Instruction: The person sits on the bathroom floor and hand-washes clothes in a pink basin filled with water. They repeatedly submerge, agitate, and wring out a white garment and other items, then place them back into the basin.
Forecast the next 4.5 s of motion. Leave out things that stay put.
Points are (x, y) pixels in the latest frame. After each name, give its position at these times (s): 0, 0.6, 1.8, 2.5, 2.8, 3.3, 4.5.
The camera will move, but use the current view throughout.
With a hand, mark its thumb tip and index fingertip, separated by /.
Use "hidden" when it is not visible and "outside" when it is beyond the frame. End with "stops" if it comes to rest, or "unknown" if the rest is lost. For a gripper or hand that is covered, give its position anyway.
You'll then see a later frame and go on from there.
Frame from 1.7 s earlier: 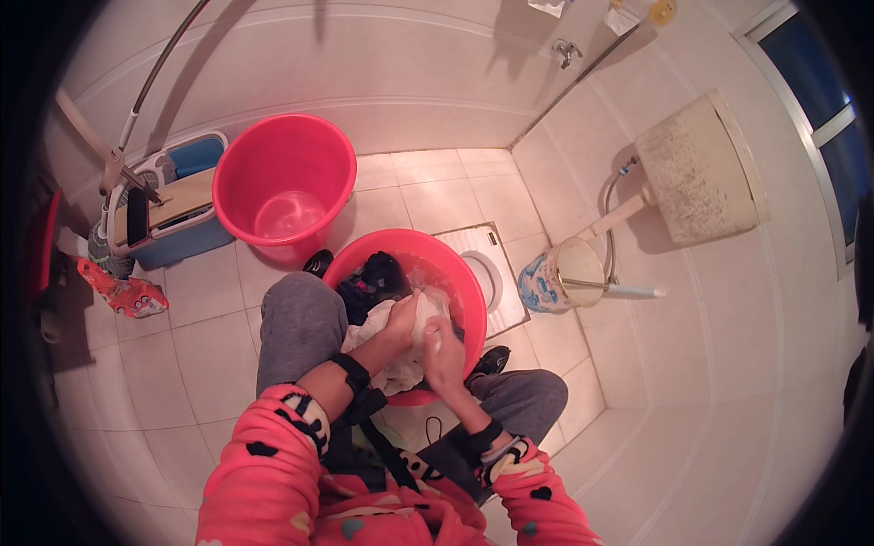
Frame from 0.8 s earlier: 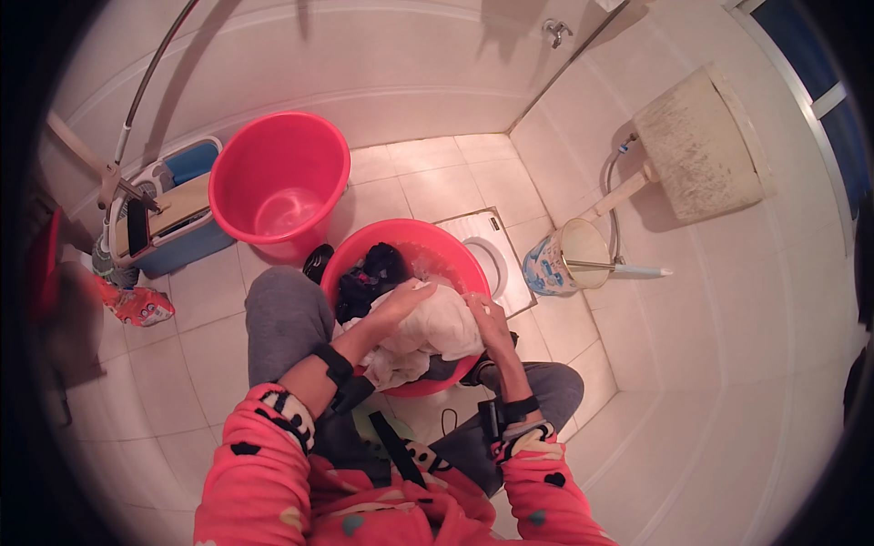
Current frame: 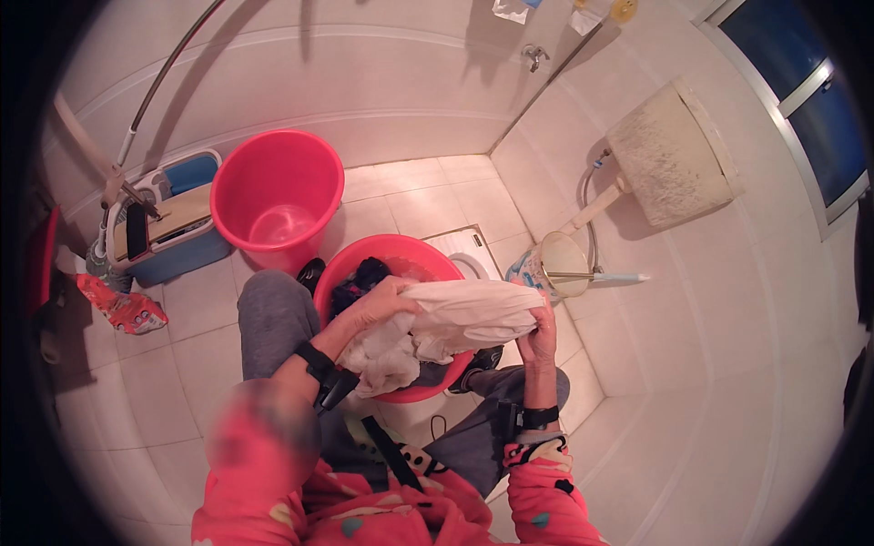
white garment: (430, 325) (398, 335) (391, 337) (390, 335) (390, 335) (394, 335) (439, 299)
left hand: (419, 312)/(430, 298) (414, 278)/(430, 296) (412, 306)/(422, 325) (409, 311)/(421, 328) (414, 316)/(422, 334) (408, 310)/(424, 325) (420, 248)/(434, 247)
right hand: (526, 310)/(522, 289) (413, 327)/(418, 322) (419, 319)/(422, 325) (421, 319)/(423, 330) (426, 319)/(428, 329) (417, 323)/(419, 332) (482, 256)/(481, 229)

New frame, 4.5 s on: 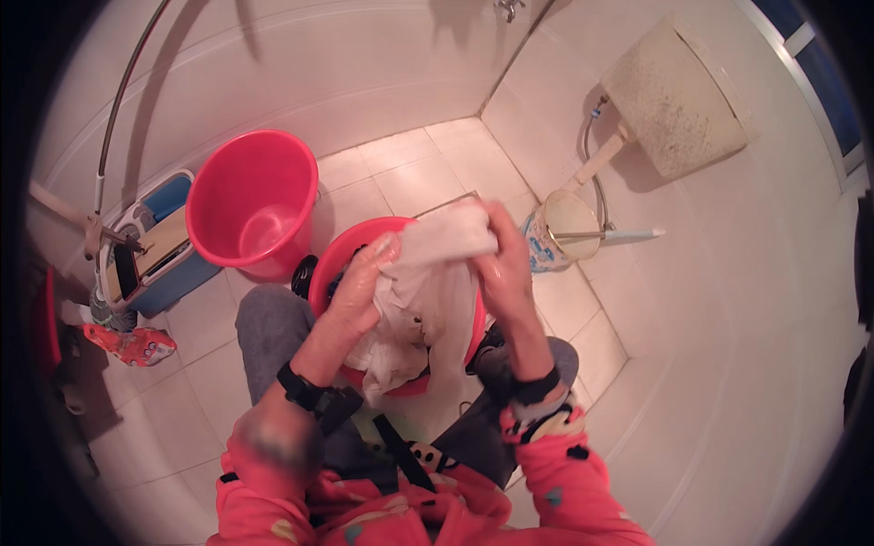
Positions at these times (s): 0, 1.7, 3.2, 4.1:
white garment: (421, 298) (395, 321) (390, 323) (392, 330)
left hand: (394, 240)/(412, 234) (407, 267)/(420, 284) stops
right hand: (461, 244)/(455, 212) (415, 282)/(422, 280) (415, 280)/(420, 283) (401, 309)/(404, 306)

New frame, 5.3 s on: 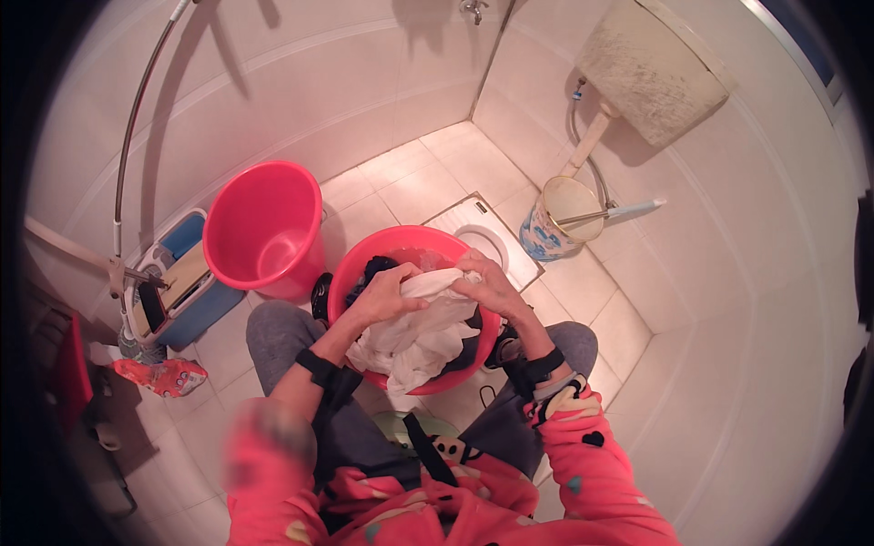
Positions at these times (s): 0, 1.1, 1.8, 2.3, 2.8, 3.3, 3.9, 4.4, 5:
white garment: (417, 332) (426, 296) (428, 309) (440, 314) stops
left hand: (429, 308)/(425, 281) (380, 250)/(383, 238) (395, 234)/(407, 244) (395, 256)/(412, 266) (396, 260)/(411, 270) (400, 261)/(420, 268) (399, 266)/(418, 270) stops
right hand: (449, 287)/(448, 280) (498, 238)/(495, 233) (434, 261)/(435, 248) (411, 260)/(418, 258) (413, 259)/(423, 244) (405, 278)/(414, 253) (410, 273)/(415, 254) (417, 273)/(424, 254) (406, 276)/(415, 252)

